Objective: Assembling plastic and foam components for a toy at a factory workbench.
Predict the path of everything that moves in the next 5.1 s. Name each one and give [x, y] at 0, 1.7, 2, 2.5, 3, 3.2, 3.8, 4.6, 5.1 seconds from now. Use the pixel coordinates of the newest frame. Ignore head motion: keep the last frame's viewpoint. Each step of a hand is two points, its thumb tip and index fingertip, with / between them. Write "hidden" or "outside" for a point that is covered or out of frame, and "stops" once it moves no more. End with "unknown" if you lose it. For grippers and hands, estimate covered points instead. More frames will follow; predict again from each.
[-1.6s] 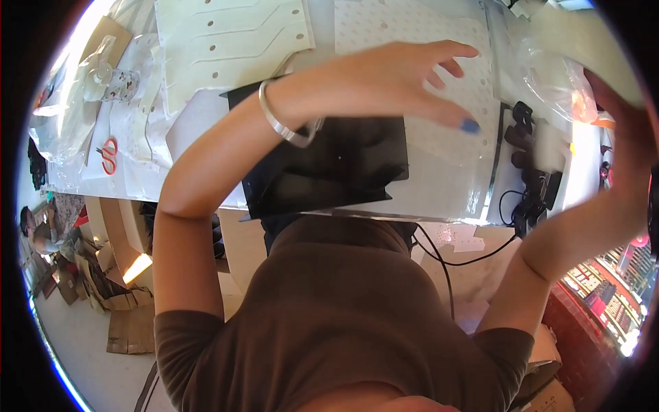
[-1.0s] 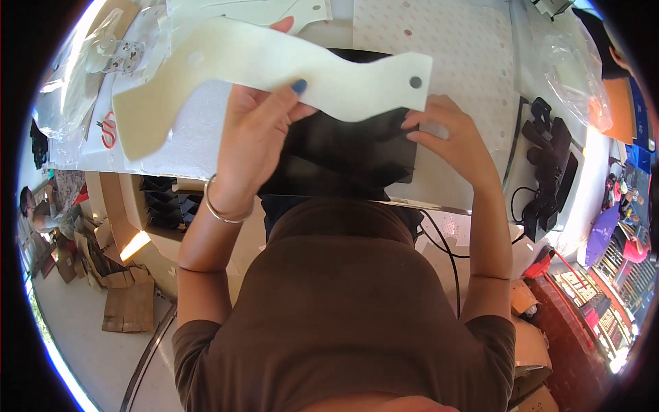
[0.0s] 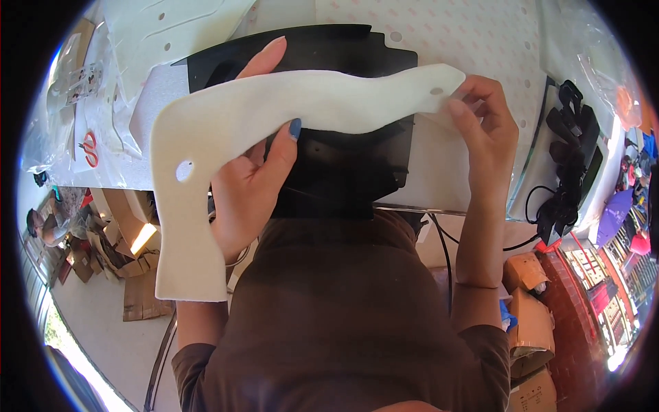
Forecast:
black ribbed plastic panel: [324, 139] [324, 139] [324, 139] [324, 139] [324, 139] [324, 139] [297, 130] [267, 129] [254, 127]
white wavy foam strip: [270, 101] [295, 129] [301, 127] [303, 117] [311, 100] [279, 105] [261, 90] [248, 81] [252, 79]
left hand: [284, 125]/[288, 78] [297, 137]/[329, 91] [299, 140]/[331, 90] [299, 148]/[324, 104] [309, 150]/[288, 81] [275, 143]/[235, 83] [215, 190]/[177, 154] [179, 127]/[168, 110] [195, 137]/[184, 120]
right hand: [445, 105]/[451, 97] [418, 120]/[428, 116] [417, 120]/[429, 115] [418, 84]/[431, 79] [385, 132]/[388, 111] [380, 132]/[382, 109] [370, 141]/[367, 108] [287, 101]/[246, 93] [284, 105]/[241, 99]

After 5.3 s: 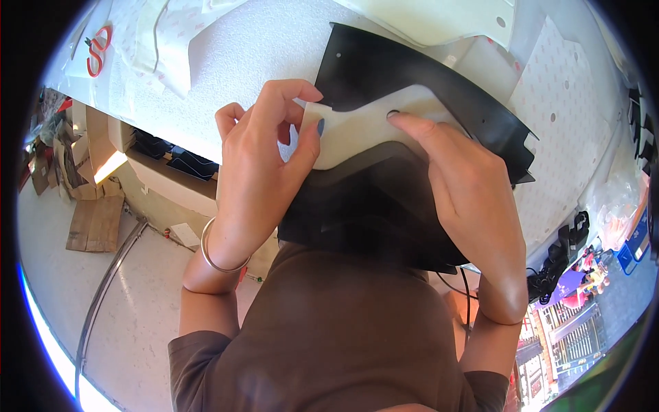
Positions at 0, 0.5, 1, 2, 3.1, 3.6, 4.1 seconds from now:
black ribbed plastic panel: [391, 152] [385, 149] [382, 148] [402, 161] [404, 172] [489, 171] [421, 174]
white wavy foam strip: [420, 107] [414, 105] [407, 116] [415, 125] [427, 136] [493, 205] [411, 188]
left hand: [309, 124]/[315, 97] [307, 125]/[314, 98] [302, 121]/[309, 90] [314, 181]/[328, 152] [242, 165]/[252, 140] [353, 234]/[376, 136] outside
right hand: [443, 161]/[405, 125] [439, 153]/[400, 120] [434, 152]/[408, 115] [430, 215]/[456, 195] [510, 107]/[522, 97] [503, 243]/[524, 212] [462, 181]/[468, 177]

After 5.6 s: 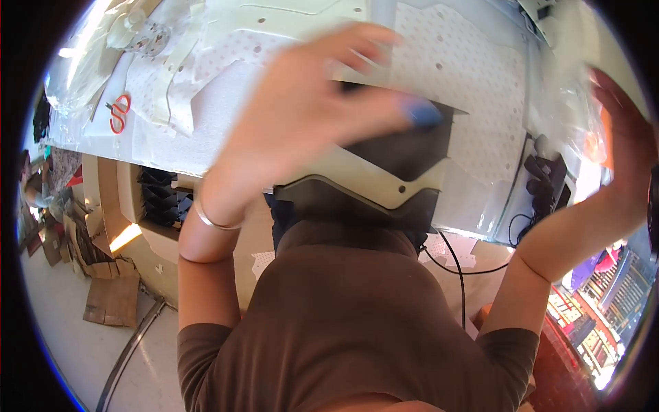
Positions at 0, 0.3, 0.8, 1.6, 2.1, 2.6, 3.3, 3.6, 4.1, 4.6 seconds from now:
black ribbed plastic panel: [366, 165] [366, 165] [366, 165] [366, 165] [366, 165] [366, 165] [366, 165] [360, 167] [354, 163] [348, 161]
white wavy foam strip: [362, 177] [362, 177] [362, 177] [362, 177] [362, 177] [362, 177] [362, 177] [361, 195] [350, 182] [344, 180]
white wavy foam strip: [582, 51] [363, 71] [364, 145] [378, 159] [377, 159] [376, 159] [381, 154] [353, 134] [334, 124] [330, 121]
left hand: [381, 97]/[376, 41] [387, 103]/[385, 86] [376, 159]/[389, 143] [374, 170]/[389, 155] [372, 172]/[388, 155] [370, 174]/[385, 153] [375, 168]/[369, 135] [342, 194]/[303, 157] [274, 147]/[266, 138] [265, 140]/[265, 135]

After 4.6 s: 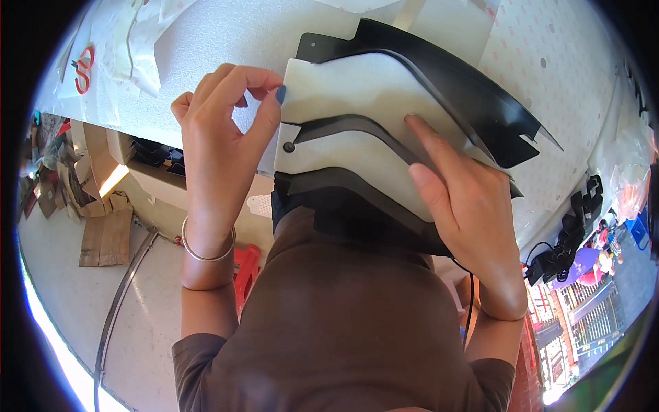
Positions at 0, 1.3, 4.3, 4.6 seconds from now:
left hand: [271, 101]/[271, 93] [314, 141]/[314, 115] unknown
right hand: [416, 168]/[415, 124] [391, 171]/[398, 129] unknown

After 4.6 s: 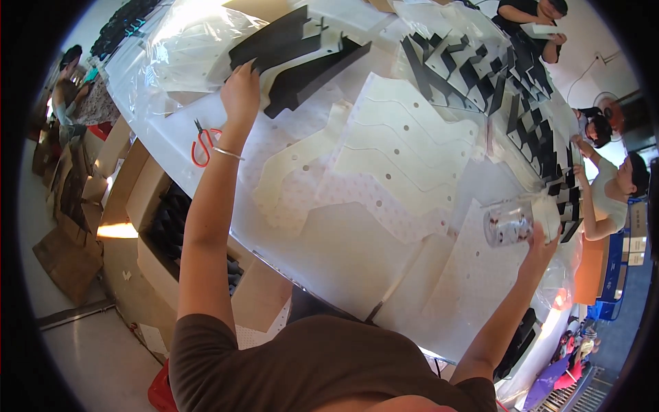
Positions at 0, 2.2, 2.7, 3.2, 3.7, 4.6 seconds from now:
black ribbed plastic panel: [293, 60] [285, 93] stops
white wavy foam strip: [299, 62] [283, 94] stops
white wavy foam strip: [309, 30] hidden hidden hidden hidden [305, 69]
clear plastic cup with lid: [520, 221] [538, 354] stops
black ribbed plastic panel: hidden hidden hidden [202, 255] [175, 264] [402, 301]
printed white backing paper: [476, 283] [476, 283] [476, 283] [476, 283] [476, 283] [576, 327]
left hand: [254, 70]/[251, 64] [331, 184]/[340, 178] [179, 208]/[181, 209] [223, 266]/[223, 267] [192, 325]/[188, 312] [354, 325]/[365, 324]
right hand: [536, 226]/[553, 217] [555, 359]/[557, 359] [394, 282]/[389, 273] [380, 252]/[373, 238] [520, 253]/[521, 244] [557, 337]/[561, 330]

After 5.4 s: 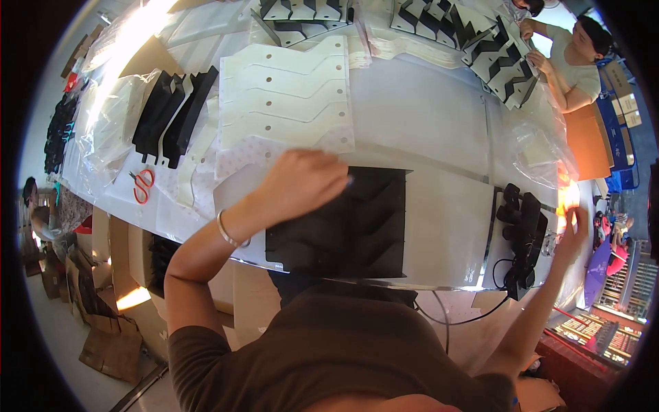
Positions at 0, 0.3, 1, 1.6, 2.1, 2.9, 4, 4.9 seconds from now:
black ribbed plastic panel: [338, 224] [338, 224] [338, 224] [338, 224] [338, 224] [338, 224] [334, 230] [360, 243]
die-cut white foam sheet: [407, 47] [407, 47] [404, 49] [398, 52] [417, 95] [418, 110] [418, 116] [417, 119]
left hand: [342, 182]/[330, 177] [367, 70]/[363, 71] [373, 20]/[375, 28] [376, 40]/[366, 27] [378, 32]/[368, 21] [348, 134]/[346, 136] [271, 192]/[269, 185] [357, 145]/[362, 149]
right hand: [563, 212]/[562, 208] [382, 41]/[386, 34] [394, 49]/[396, 46] [408, 53]/[402, 58] [423, 125]/[415, 126] [476, 152]/[475, 154] [482, 158]/[477, 158] [362, 146]/[376, 145]

